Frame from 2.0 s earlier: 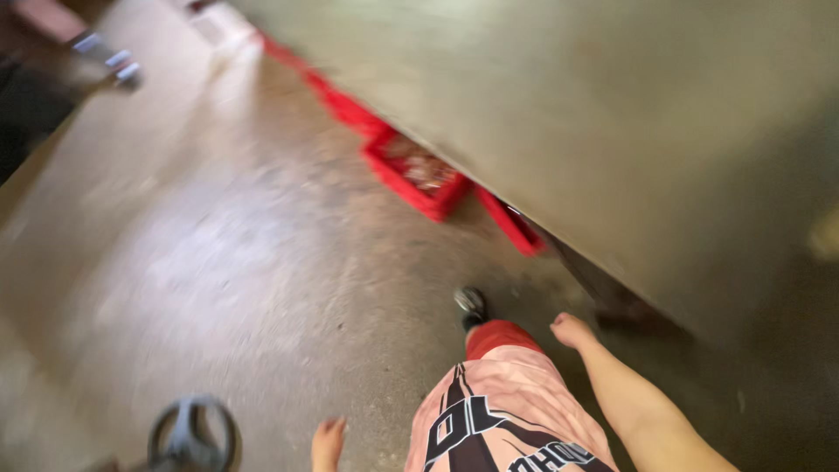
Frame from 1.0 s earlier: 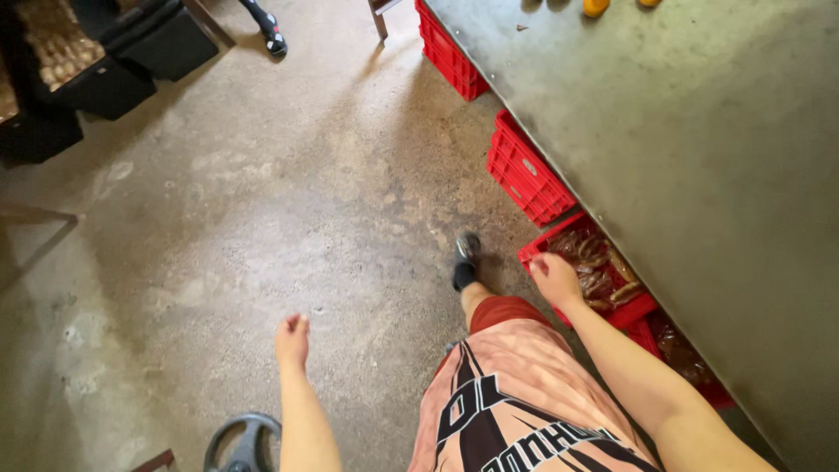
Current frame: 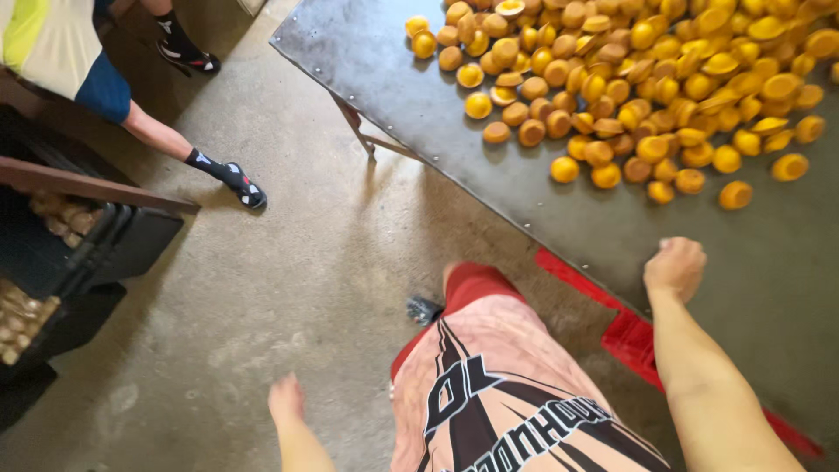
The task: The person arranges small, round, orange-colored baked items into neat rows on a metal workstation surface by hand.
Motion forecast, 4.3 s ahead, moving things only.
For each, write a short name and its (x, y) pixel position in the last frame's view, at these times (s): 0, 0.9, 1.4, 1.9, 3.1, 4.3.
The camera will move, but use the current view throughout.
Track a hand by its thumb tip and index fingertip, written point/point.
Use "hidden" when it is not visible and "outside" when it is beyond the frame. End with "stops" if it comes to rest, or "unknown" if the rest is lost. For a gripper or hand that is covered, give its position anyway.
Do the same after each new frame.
left hand: (298, 362)/(298, 363) (156, 101)/(155, 111) outside outside outside outside
right hand: (666, 240)/(669, 242) outside outside outside outside outside

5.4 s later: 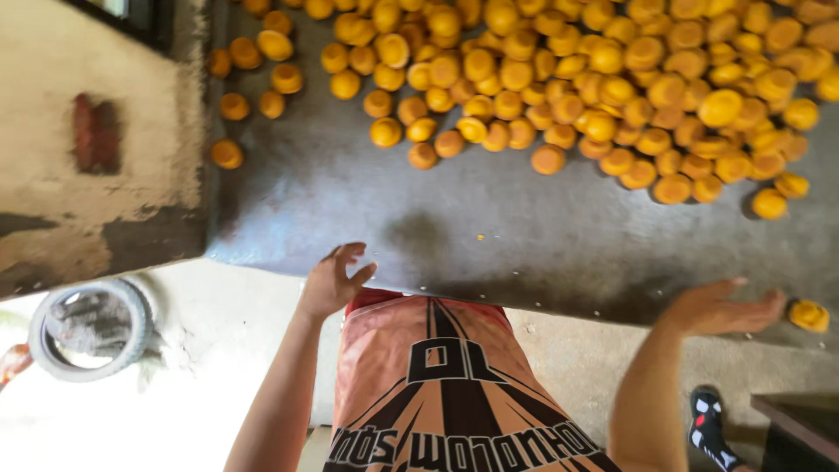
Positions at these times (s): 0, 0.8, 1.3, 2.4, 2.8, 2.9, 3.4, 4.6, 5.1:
round orange pastry: (227, 153) (223, 148) (252, 193) (247, 201) (232, 205) (225, 201) stops
round orange pastry: (235, 106) (249, 125) (259, 137) (287, 208) (246, 205) stops
round orange pastry: (271, 104) (271, 104) (271, 104) (271, 104) (271, 104) (283, 150) (309, 155) (280, 216) (282, 217)
round orange pastry: (286, 77) (286, 77) (286, 77) (286, 77) (286, 77) (286, 77) (309, 139) (296, 216) (293, 223)
left hand: (371, 264)/(359, 243) (214, 147)/(186, 122) (262, 204)/(240, 188) (243, 216)/(224, 180) (229, 220)/(213, 180) (225, 211)/(207, 170) (298, 167)/(288, 133) (262, 229)/(265, 199) (271, 181)/(263, 144)
right hand: (732, 276)/(781, 289) (191, 86)/(188, 40) (262, 160)/(250, 139) (275, 223)/(282, 193) (242, 198)/(253, 167) (264, 166)/(255, 134) (314, 152)/(320, 128) (281, 225)/(296, 208) (339, 161)/(347, 137)

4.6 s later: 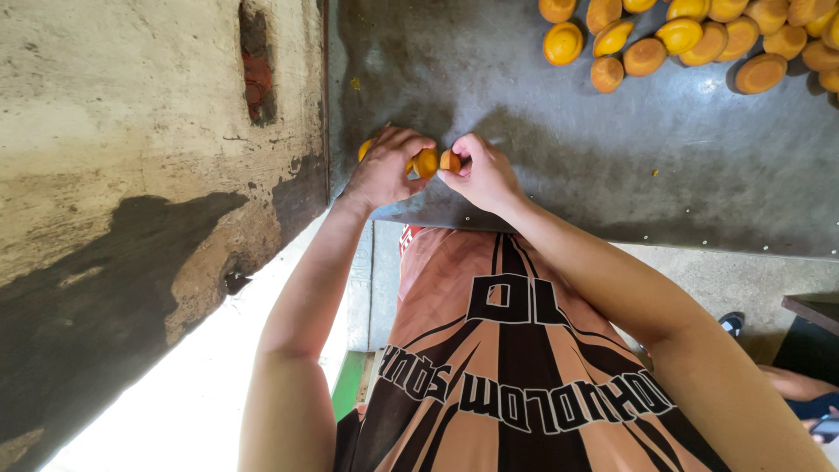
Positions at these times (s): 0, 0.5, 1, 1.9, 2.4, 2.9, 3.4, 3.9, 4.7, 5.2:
round orange pastry: outside outside outside (465, 167) stops
round orange pastry: (562, 43) (562, 43) (547, 152) (490, 162) stops
round orange pastry: outside outside outside hidden hidden outside (399, 5) (379, 63) (365, 104) (368, 106)
round orange pastry: hidden hidden hidden hidden hidden outside outside (456, 66) (395, 111) (396, 117)
left hand: (425, 181)/(430, 144) (439, 121)/(433, 71) outside (458, 187)/(470, 154) (464, 187)/(472, 139) outside (412, 38)/outside (382, 55)/(372, 51) (371, 93)/(351, 69) outside
right hand: (441, 174)/(456, 152) (518, 90)/(538, 57) (542, 165)/(552, 140) (487, 177)/(499, 151) (485, 174)/(500, 146) outside outside (451, 92)/(456, 42) (395, 118)/(405, 64) outside

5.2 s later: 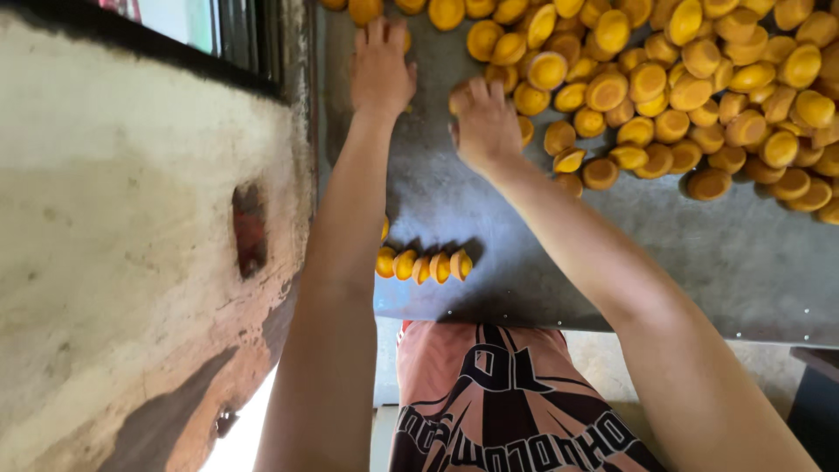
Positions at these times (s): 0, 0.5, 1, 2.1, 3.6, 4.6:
round orange pastry: (400, 39) (369, 129) (400, 226) stops
round orange pastry: (458, 102) (438, 162) (428, 194) (416, 219) stops
round orange pastry: (522, 130) (522, 130) (522, 130) (485, 187) hidden (478, 260)
round orange pastry: (569, 186) (569, 186) (569, 186) (552, 215) (500, 269) (501, 266)
left hand: (409, 67)/(397, 23) (352, 129)/(354, 121) (400, 223)/(394, 220) (490, 206)/(492, 168) (498, 293)/(509, 260) (475, 297)/(478, 261)
right hand: (454, 127)/(455, 94) (437, 176)/(445, 155) (423, 212)/(425, 181) (558, 217)/(568, 206) (572, 277)/(613, 263) (615, 276)/(631, 287)

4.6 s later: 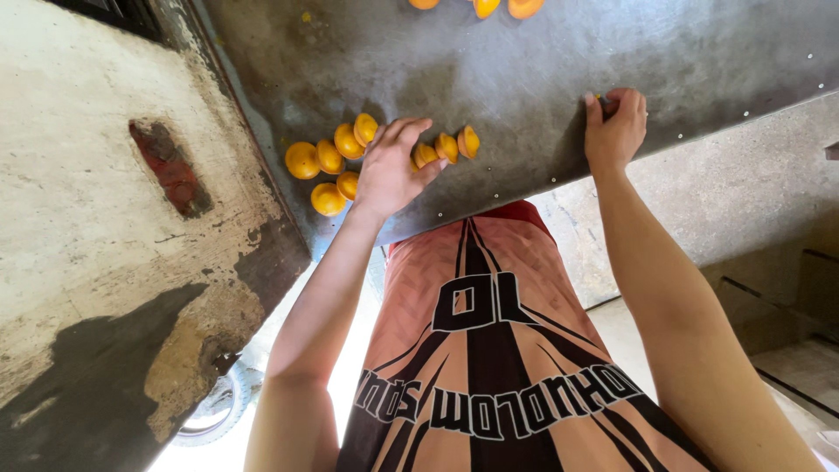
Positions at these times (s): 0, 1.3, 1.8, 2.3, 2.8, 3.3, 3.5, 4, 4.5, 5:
round orange pastry: (485, 5) (485, 5) (497, 3) (497, 72) (495, 130) stops
round orange pastry: (524, 5) (524, 5) outside (561, 68) (517, 119) stops
round orange pastry: outside outside outside outside outside outside outside (501, 1) (532, 120) (535, 115)
round orange pastry: outside outside outside outside outside outside (558, 21) (600, 109) (565, 102) (553, 108)
left hand: (441, 163)/(428, 121) (444, 94)/(446, 42) (507, 11)/outside (511, 85)/(506, 41) (504, 152)/(500, 107) (486, 5)/outside outside (526, 12)/outside (543, 136)/(543, 99) (538, 120)/(537, 72)
right hand: (590, 100)/(610, 103) (629, 213)/(628, 212) outside/(537, 5) (553, 74)/(573, 56) (510, 123)/(524, 107) outside (556, 22)/outside (596, 116)/(620, 85) (566, 107)/(577, 90) (568, 103)/(582, 75)

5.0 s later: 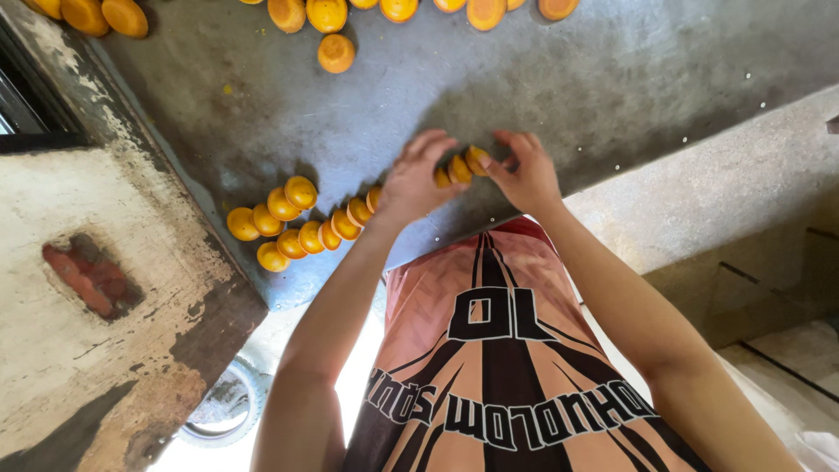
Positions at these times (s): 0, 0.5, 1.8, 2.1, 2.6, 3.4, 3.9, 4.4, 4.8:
round orange pastry: (336, 52) (337, 50) (503, 152) stops
round orange pastry: (485, 10) (483, 4) (542, 141) (526, 139) stops
round orange pastry: hidden hidden hidden hidden hidden (508, 14) (557, 131) stops
round orange pastry: hidden hidden hidden hidden hidden (618, 71) (589, 110) (569, 121) (576, 119)
left hand: (456, 181)/(448, 137) (360, 58)/(315, 32) (509, 169)/(505, 136) (508, 171)/(502, 132) (497, 89)/(490, 40) (514, 31)/outside (566, 149)/(552, 117) (557, 153)/(545, 120) (561, 6)/outside
right hand: (485, 162)/(498, 132) (485, 27)/outside (541, 151)/(551, 131) (525, 151)/(533, 128) (559, 88)/(581, 65) (602, 89)/(629, 49) (577, 127)/(593, 90) (561, 137)/(572, 109) (623, 13)/outside

